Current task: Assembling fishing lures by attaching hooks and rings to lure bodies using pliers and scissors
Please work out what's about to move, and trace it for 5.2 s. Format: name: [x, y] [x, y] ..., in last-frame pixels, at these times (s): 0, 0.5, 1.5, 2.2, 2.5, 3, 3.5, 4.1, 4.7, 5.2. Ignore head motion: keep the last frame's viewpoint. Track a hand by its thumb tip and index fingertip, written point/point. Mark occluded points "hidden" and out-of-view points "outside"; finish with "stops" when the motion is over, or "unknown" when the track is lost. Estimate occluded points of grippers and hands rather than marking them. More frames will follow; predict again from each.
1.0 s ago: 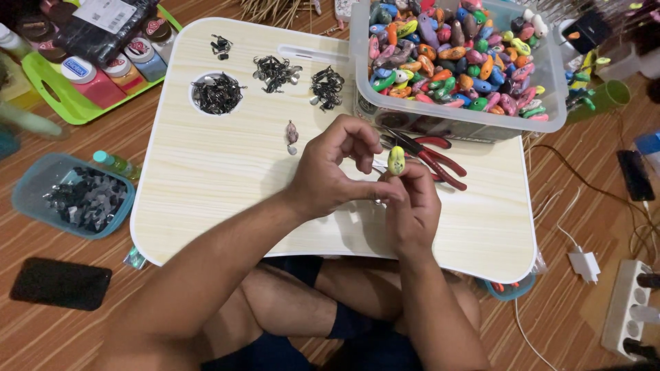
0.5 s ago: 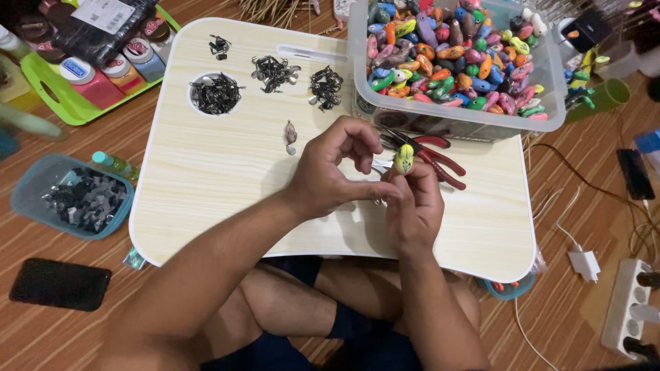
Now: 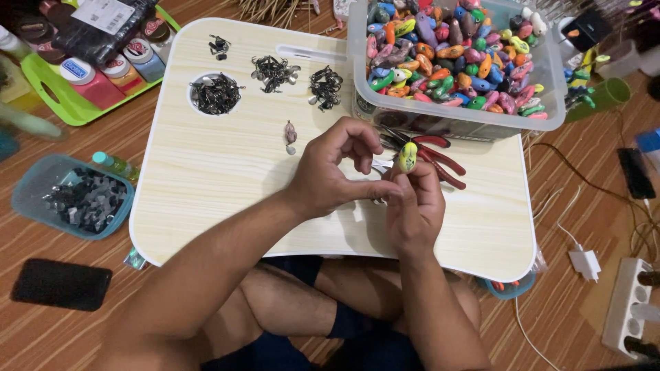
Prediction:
yellow lure body: [407, 158] [408, 158] [390, 158] [384, 156] [357, 122] [377, 144] [391, 164] [393, 168] [394, 172] [392, 177]
left hand: [396, 192]/[374, 145] [397, 190]/[374, 147] [394, 177]/[379, 145] [385, 163]/[391, 134] [355, 123]/[354, 91] [365, 135]/[384, 119] [378, 155]/[397, 145] [379, 158]/[397, 149] [383, 164]/[398, 155] [383, 169]/[394, 161]
right hand: [404, 177]/[401, 170] [404, 177]/[402, 171] [386, 178]/[388, 171] [391, 174]/[396, 164] [396, 177]/[400, 168] [390, 181]/[395, 172] [395, 183]/[400, 175] [397, 183]/[403, 175] [394, 184]/[399, 177] [389, 183]/[393, 180]

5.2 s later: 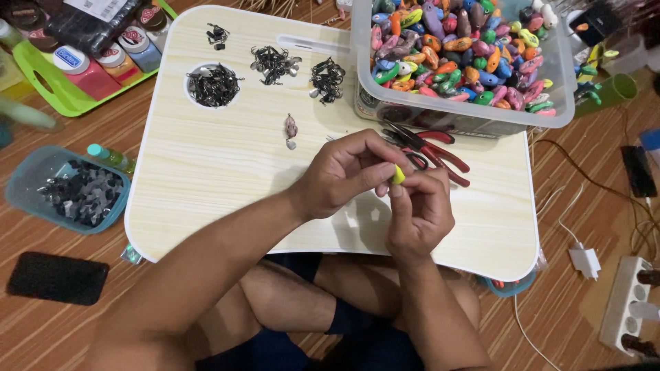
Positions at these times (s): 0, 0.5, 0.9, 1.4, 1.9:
yellow lure body: [397, 175] [402, 178] [379, 149] [380, 158] [387, 154]
left hand: [388, 167]/[400, 159] [392, 173]/[399, 165] [390, 159]/[378, 133] [399, 171]/[380, 144] [399, 163]/[381, 146]
right hand: [393, 182]/[398, 179] [395, 183]/[395, 180] [377, 178]/[382, 170] [373, 176]/[379, 177] [388, 167]/[388, 164]

